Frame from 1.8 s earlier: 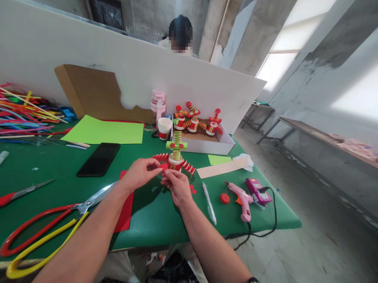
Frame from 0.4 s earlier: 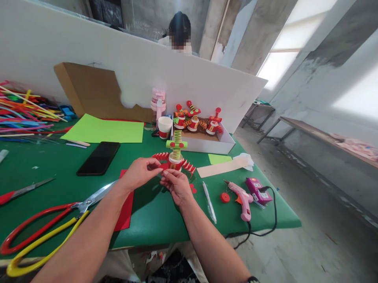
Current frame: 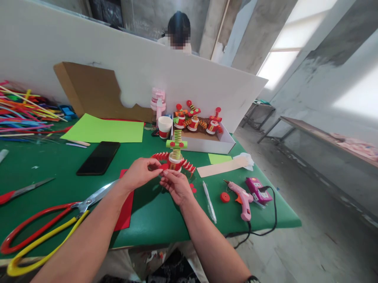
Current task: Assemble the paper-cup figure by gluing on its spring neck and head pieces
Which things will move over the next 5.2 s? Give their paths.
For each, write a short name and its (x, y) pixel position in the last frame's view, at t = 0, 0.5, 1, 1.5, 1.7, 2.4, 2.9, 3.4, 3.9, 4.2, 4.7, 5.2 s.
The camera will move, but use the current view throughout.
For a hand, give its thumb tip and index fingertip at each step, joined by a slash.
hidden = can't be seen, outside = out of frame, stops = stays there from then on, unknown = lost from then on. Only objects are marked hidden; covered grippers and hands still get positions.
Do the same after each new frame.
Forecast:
red paper circle: (165, 167) (165, 167) (161, 167) (162, 167) (162, 181) (149, 182) stops
pink hot glue gun: (243, 195) (243, 195) (243, 195) (243, 195) (243, 195) (243, 195) (243, 195) (243, 195) (242, 197) (243, 198) (243, 196) (252, 191)
left hand: (164, 169)/(161, 172) (164, 170)/(161, 173) (164, 168)/(160, 170) (164, 169)/(159, 172) (165, 178)/(161, 181) (182, 131)/(176, 125) (186, 137)/(182, 133) (187, 140)/(182, 135) (186, 141)/(181, 135) (186, 141)/(181, 134) (185, 141)/(182, 135) (188, 140)/(181, 136)
right hand: (161, 169)/(163, 171) (161, 169)/(162, 172) (161, 170)/(163, 167) (165, 167)/(168, 166) (177, 172)/(176, 171) (219, 213)/(210, 210) (223, 217)/(214, 214) (243, 206)/(238, 203) (232, 200)/(228, 195) (211, 198)/(212, 195) (238, 198)/(236, 197) (245, 194)/(248, 200)

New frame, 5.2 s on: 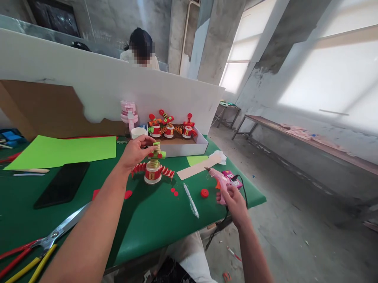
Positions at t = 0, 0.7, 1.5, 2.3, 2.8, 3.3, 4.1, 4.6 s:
pink hot glue gun: (222, 180) (185, 150) (181, 149) (181, 149) (181, 148) (183, 148) (182, 149) (189, 156)
right hand: (218, 183)/(221, 188) (184, 157)/(183, 160) (180, 155)/(179, 155) (180, 156)/(178, 155) (180, 156)/(179, 153) (183, 156)/(182, 155) (180, 156)/(182, 159) (189, 157)/(187, 162)

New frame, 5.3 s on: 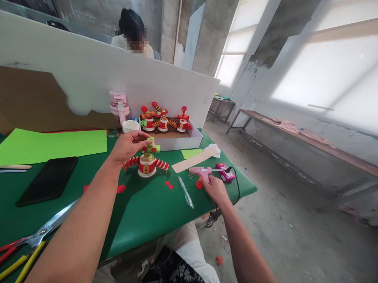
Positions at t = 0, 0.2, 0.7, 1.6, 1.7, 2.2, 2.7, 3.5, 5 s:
left hand: (154, 140)/(149, 138) (154, 140)/(150, 138) (151, 138)/(147, 136) (140, 142)/(148, 137) (139, 142)/(149, 140) (141, 143)/(151, 141) (140, 143)/(150, 143) (137, 136)/(145, 130) (147, 144)/(149, 145)
right hand: (203, 177)/(205, 186) (204, 177)/(207, 184) (149, 141)/(153, 136) (147, 141)/(148, 138) (147, 142)/(149, 138) (147, 141)/(150, 138) (148, 142)/(152, 138) (160, 135)/(153, 137) (147, 145)/(147, 142)

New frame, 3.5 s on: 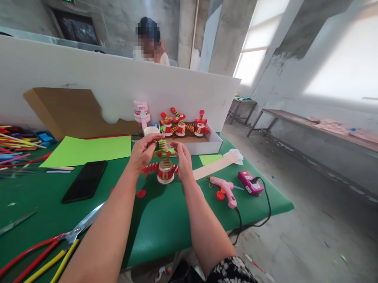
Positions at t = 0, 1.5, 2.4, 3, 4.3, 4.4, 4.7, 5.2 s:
left hand: (157, 143)/(164, 137) (166, 151)/(168, 152) (163, 158)/(169, 152) (159, 156)/(167, 151) (161, 154)/(170, 152) (161, 154)/(170, 152) stops
right hand: (179, 142)/(171, 144) (165, 151)/(165, 149) (164, 151)/(166, 148) (179, 145)/(175, 158) (168, 151)/(171, 158) stops

